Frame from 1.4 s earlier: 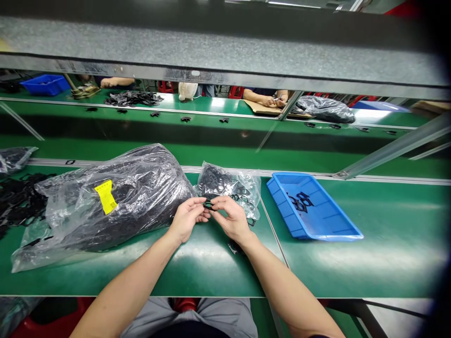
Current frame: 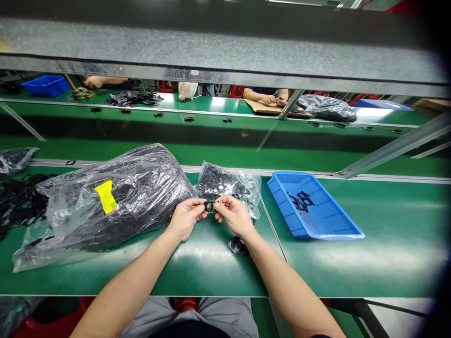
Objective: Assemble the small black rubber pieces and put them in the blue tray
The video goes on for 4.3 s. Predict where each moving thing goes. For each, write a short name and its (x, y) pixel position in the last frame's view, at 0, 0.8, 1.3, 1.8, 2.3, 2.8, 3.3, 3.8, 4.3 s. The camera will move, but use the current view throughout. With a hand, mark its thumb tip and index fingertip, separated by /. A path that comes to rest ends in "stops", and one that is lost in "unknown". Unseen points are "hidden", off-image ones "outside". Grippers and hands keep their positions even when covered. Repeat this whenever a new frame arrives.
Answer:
right hand: (213, 203)/(215, 205) (212, 206)/(215, 207) (211, 207)/(213, 207) (211, 210)/(214, 204) stops

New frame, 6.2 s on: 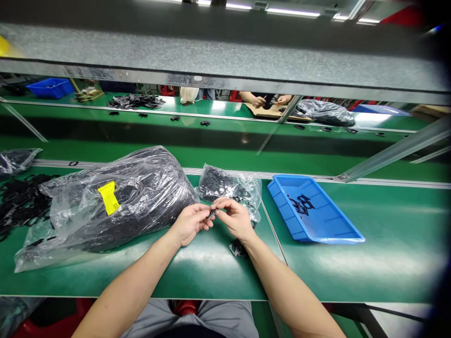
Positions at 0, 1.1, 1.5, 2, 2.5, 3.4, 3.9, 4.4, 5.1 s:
left hand: (210, 211)/(211, 210) (207, 209)/(208, 204) (208, 211)/(210, 206) (209, 213)/(212, 209) (210, 211)/(212, 208) (206, 211)/(208, 212) (206, 210)/(207, 211) (207, 209)/(206, 202) (206, 208)/(204, 201)
right hand: (216, 210)/(218, 207) (215, 209)/(212, 210) (215, 210)/(213, 212) (216, 209)/(215, 213) (213, 209)/(212, 206) (214, 212)/(212, 212) (213, 213)/(211, 214) (211, 212)/(212, 211) (209, 209)/(211, 209)

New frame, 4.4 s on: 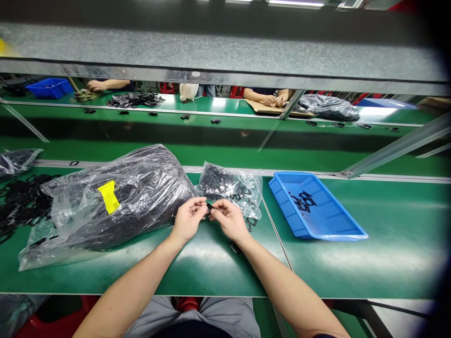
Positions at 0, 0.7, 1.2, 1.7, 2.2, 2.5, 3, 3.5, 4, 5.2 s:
left hand: (207, 207)/(206, 200) (206, 206)/(204, 199) (208, 209)/(209, 206) (208, 210)/(210, 207) (208, 211)/(212, 208) (208, 209)/(210, 206) (204, 208)/(207, 208) (204, 207)/(204, 206) (204, 207)/(205, 207) (209, 208)/(208, 205)

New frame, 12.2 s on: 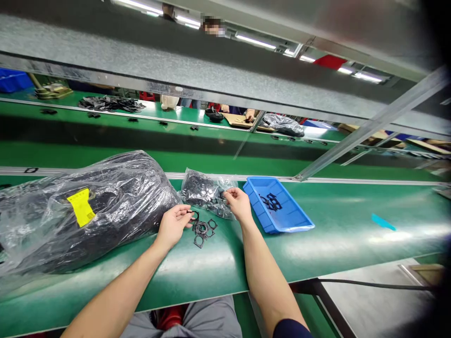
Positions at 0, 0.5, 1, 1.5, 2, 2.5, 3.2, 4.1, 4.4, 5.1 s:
thin black rubber ring: (223, 195) (198, 208) (195, 213) (193, 215) (195, 218) (195, 216) stops
right hand: (223, 192)/(225, 194) (198, 208)/(201, 208) (196, 212)/(196, 212) (195, 217)/(195, 216) (195, 221)/(198, 218) (197, 214)/(197, 214) (195, 215)/(196, 214) (196, 214)/(195, 212) (196, 213)/(198, 212) (197, 214)/(197, 216)

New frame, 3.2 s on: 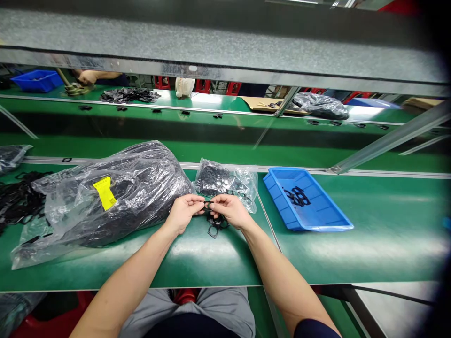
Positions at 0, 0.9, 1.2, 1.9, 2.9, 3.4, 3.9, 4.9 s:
right hand: (209, 206)/(210, 205) (210, 205)/(209, 203) (209, 204)/(212, 203) (211, 205)/(211, 207) (211, 200)/(215, 197) (212, 200)/(217, 200) (211, 202)/(211, 203) (208, 208)/(205, 205)

